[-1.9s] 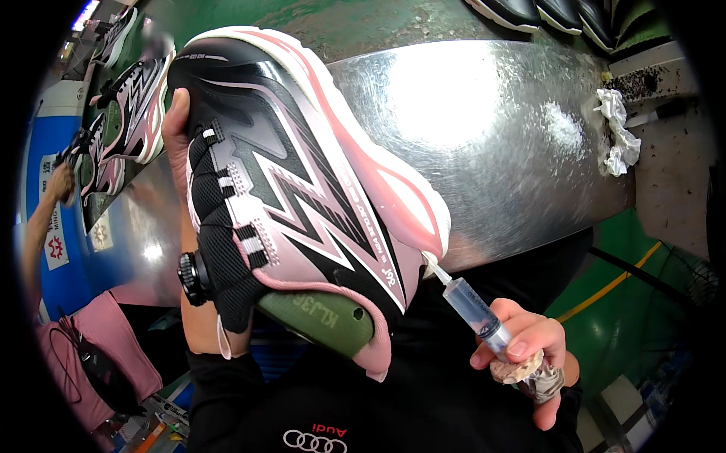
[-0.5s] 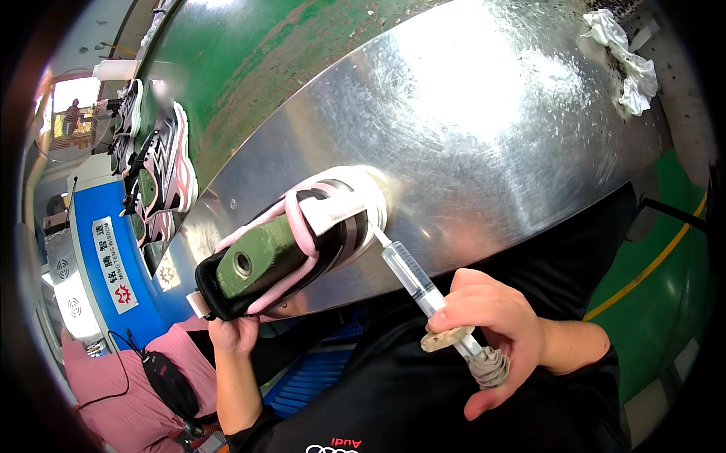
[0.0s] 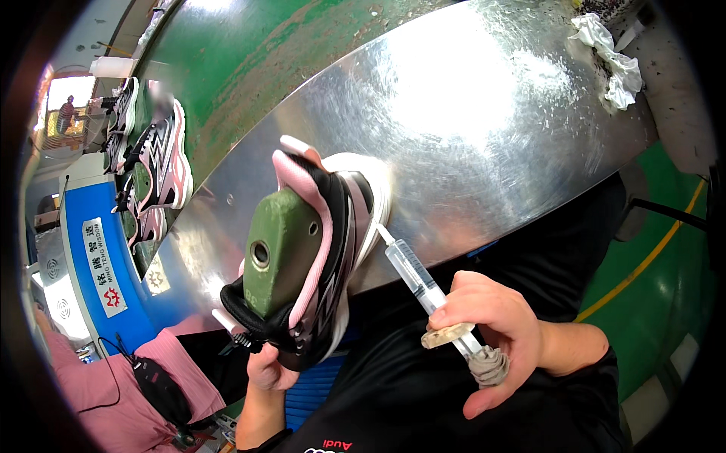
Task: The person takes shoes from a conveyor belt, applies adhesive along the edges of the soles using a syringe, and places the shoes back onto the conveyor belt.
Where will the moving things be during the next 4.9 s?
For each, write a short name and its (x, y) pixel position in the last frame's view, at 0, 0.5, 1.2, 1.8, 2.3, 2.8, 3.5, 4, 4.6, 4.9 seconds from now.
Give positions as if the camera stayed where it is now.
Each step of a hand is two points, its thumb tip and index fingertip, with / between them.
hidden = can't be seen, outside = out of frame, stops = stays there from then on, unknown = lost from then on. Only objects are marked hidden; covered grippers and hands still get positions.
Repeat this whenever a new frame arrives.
clear adhesive syringe: (429, 294) (416, 358) (539, 425) (557, 398) (540, 376) (578, 407) (517, 145) (521, 132) (504, 139) (514, 142)
black and pink sneaker: (306, 258) (317, 253) (366, 254) (399, 230) (384, 208) (366, 216) (281, 255) (273, 247) outside outside
left hand: (273, 352)/(280, 303) (332, 375)/(355, 309) (426, 345)/(458, 320) (471, 320)/(488, 212) (485, 309)/(515, 263) (453, 337)/(498, 285) (263, 374)/(177, 296) (274, 317)/(190, 258) outside (180, 203)/(174, 203)
right hand: (458, 409)/(433, 319) outside/(415, 383) outside outside/(515, 450) (486, 419)/(493, 417) (487, 444)/(528, 450) (483, 246)/(509, 161) (482, 248)/(516, 148) (473, 243)/(501, 156) (474, 242)/(512, 154)

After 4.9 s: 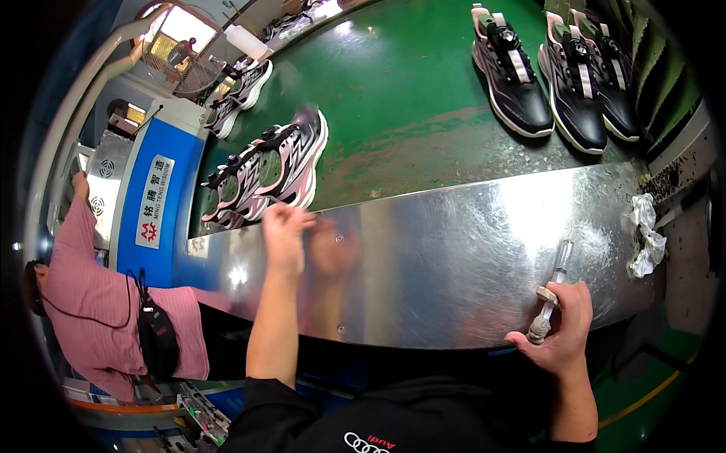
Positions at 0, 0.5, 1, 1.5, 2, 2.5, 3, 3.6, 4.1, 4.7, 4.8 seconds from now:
clear adhesive syringe: (556, 283) (556, 282) (567, 290) (571, 328) (542, 340) (404, 382) (380, 373) (421, 354) (450, 334) (455, 342) (460, 347)
black and pink sneaker: (290, 162) (300, 167) (352, 255) (353, 258) (411, 287) (403, 320) (403, 321) (392, 308) (381, 287) (373, 278) (375, 276)
left hand: (299, 209)/(291, 204) (299, 184)/(276, 161) (301, 298)/(296, 256) (319, 186)/(329, 192) (334, 265)/(359, 200) (339, 332)/(338, 253) (341, 336)/(339, 257) (323, 311)/(341, 228) (312, 267)/(343, 203) (294, 235)/(338, 200) (296, 227)/(342, 202)
right hand: (508, 334)/(551, 290) (513, 328)/(556, 283) (525, 343)/(566, 294) (540, 366)/(579, 299) outside/(572, 343) unknown

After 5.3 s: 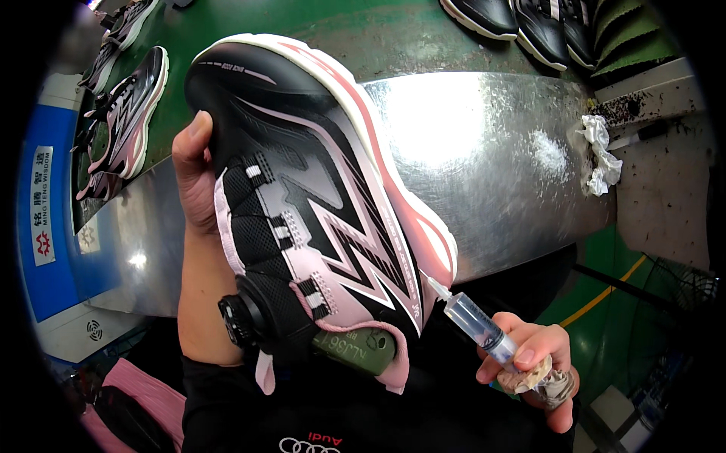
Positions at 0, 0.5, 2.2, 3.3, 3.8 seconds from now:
clear adhesive syringe: (490, 336) (491, 337) (445, 323) (503, 413) (547, 418)
black and pink sneaker: (318, 210) (318, 214) (264, 259) (360, 267) (414, 274)
left hand: (189, 115)/(242, 84) (197, 108)/(247, 86) (182, 302)/(188, 268) (389, 390)/(428, 321) (453, 363)/(485, 313)
right hand: (563, 428)/(525, 358) (553, 420)/(521, 357) (471, 424)/(460, 347) outside/(509, 448) outside

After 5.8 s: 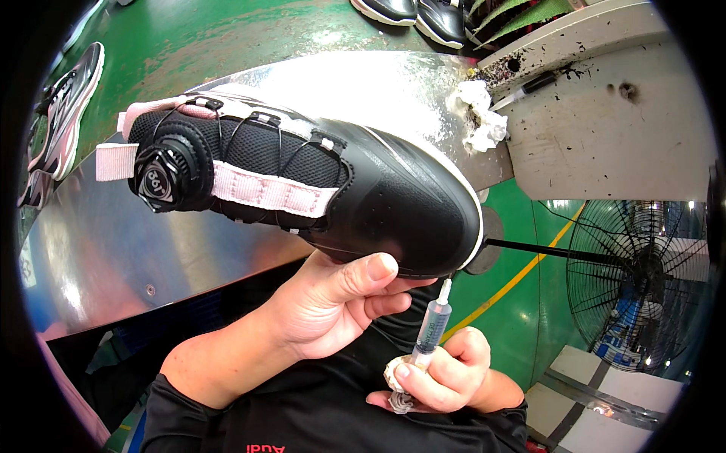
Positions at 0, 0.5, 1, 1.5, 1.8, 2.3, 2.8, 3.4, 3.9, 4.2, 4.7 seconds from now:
clear adhesive syringe: (428, 337) (428, 335) (491, 365) (430, 219) (433, 187) (448, 194) (374, 228) (344, 222) (331, 222) (331, 224) (329, 229)
black and pink sneaker: (301, 181) (306, 180) (290, 190) (175, 223) (175, 223) (179, 243) (184, 251) (185, 249) (183, 252) stops
left hand: (380, 258)/(411, 236) (378, 254)/(413, 232) (366, 285)/(394, 247) (80, 297)/(75, 278) (171, 327)/(87, 202) (187, 296)/(119, 221) (192, 311)/(112, 222) (188, 305)/(114, 218) (185, 304)/(109, 220) (181, 305)/(104, 221) (180, 310)/(99, 228)
right hand: (384, 380)/(398, 371) (384, 379)/(399, 369) (405, 426)/(468, 405) (399, 306)/(427, 229) (409, 279)/(435, 187) (434, 291)/(453, 200) (492, 245)/(409, 222) (480, 240)/(381, 221) (471, 245)/(369, 219) (466, 249)/(366, 221) (466, 254)/(365, 222)

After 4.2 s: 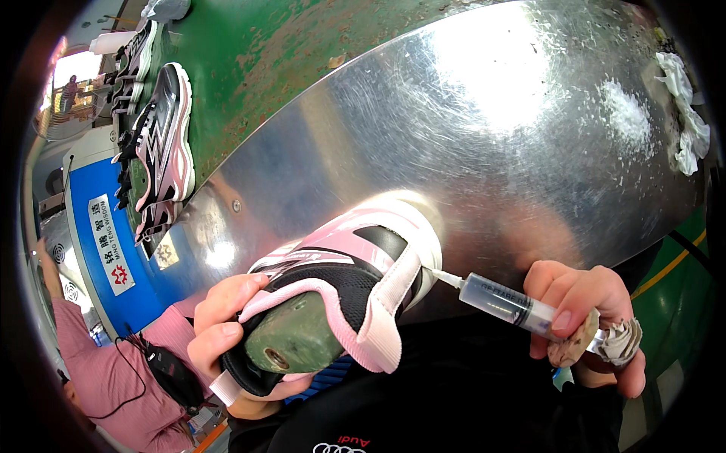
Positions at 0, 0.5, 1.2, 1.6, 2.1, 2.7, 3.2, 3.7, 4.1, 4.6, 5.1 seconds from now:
clear adhesive syringe: (524, 311) (520, 315) (511, 316) (511, 321) (658, 234) (618, 200) (618, 196) (625, 191) (625, 189) (625, 205) (638, 238)
black and pink sneaker: (335, 294) (332, 296) (326, 297) (324, 298) (312, 292) outside outside stops
black and pink sneaker: (163, 138) (163, 138) (163, 138) (163, 138) (163, 138) (163, 138) (163, 138) (163, 138) (166, 140) (202, 177) (295, 201)
left hand: (333, 359)/(228, 323) (332, 360)/(224, 328) (327, 364)/(225, 327) (320, 366)/(220, 329) (320, 373)/(216, 317) unknown

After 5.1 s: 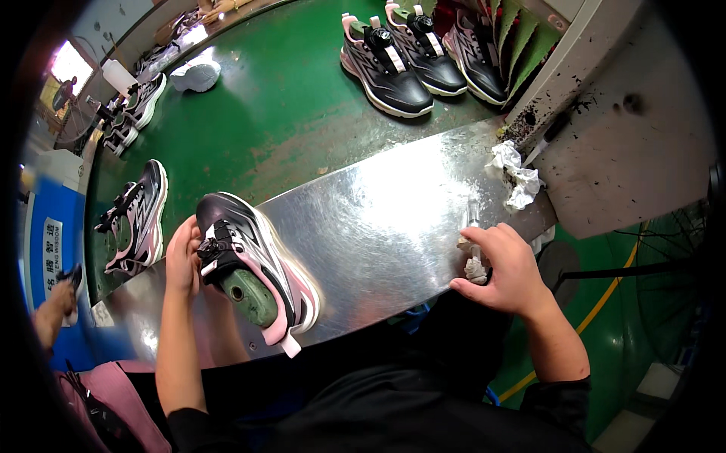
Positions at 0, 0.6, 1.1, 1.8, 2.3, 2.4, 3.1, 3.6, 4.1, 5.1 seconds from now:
clear adhesive syringe: (473, 238) (452, 272) (275, 342) (254, 341) (309, 326) (312, 321) (335, 312) (357, 334) (380, 360) (388, 352)
black and pink sneaker: (259, 270) (268, 276) (257, 308) (255, 315) (254, 310) (252, 303) (252, 286) (258, 284) (269, 286) (264, 306)
left hand: (185, 226)/(190, 216) (204, 255)/(203, 194) (227, 333)/(202, 246) (229, 350)/(204, 262) (215, 322)/(201, 241) (213, 317)/(202, 238) (179, 262)/(204, 214) (168, 237)/(199, 209) (178, 223)/(206, 207) (182, 238)/(206, 224)
right hand: (460, 281)/(470, 234) (482, 371)/(464, 255) outside/(268, 363) outside/(238, 365) outside/(326, 357) (428, 448)/(334, 345) (439, 396)/(358, 323) (446, 405)/(378, 342) (459, 423)/(402, 371) (463, 416)/(409, 362)

